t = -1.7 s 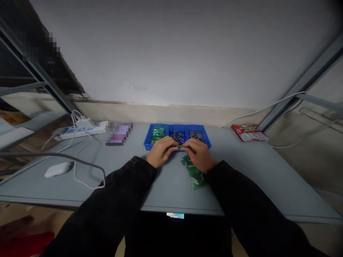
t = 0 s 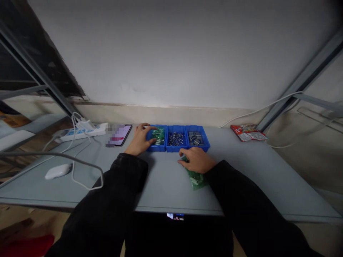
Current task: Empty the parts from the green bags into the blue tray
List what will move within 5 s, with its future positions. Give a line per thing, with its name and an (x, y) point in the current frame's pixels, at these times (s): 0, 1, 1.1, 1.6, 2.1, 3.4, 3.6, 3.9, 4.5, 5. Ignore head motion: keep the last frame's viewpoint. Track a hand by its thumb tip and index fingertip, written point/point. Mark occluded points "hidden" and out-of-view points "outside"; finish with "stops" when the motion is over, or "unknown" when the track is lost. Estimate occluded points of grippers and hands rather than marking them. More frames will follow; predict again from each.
small green plastic bag: (185, 158) (184, 151) (182, 148) (180, 148) (179, 145) stops
left hand: (155, 138)/(157, 130) (175, 146)/(175, 142) (176, 148)/(177, 141) (177, 150)/(177, 144) (173, 147)/(177, 142) (175, 146)/(176, 142) (174, 145)/(176, 141) (176, 147)/(176, 140) (176, 146)/(171, 148) (175, 146)/(171, 148)
right hand: (179, 162)/(181, 157) (188, 143)/(186, 140) (186, 142)/(186, 141) (185, 141)/(184, 141) (185, 141)/(184, 141) (184, 144)/(186, 145) (184, 144)/(187, 147) stops

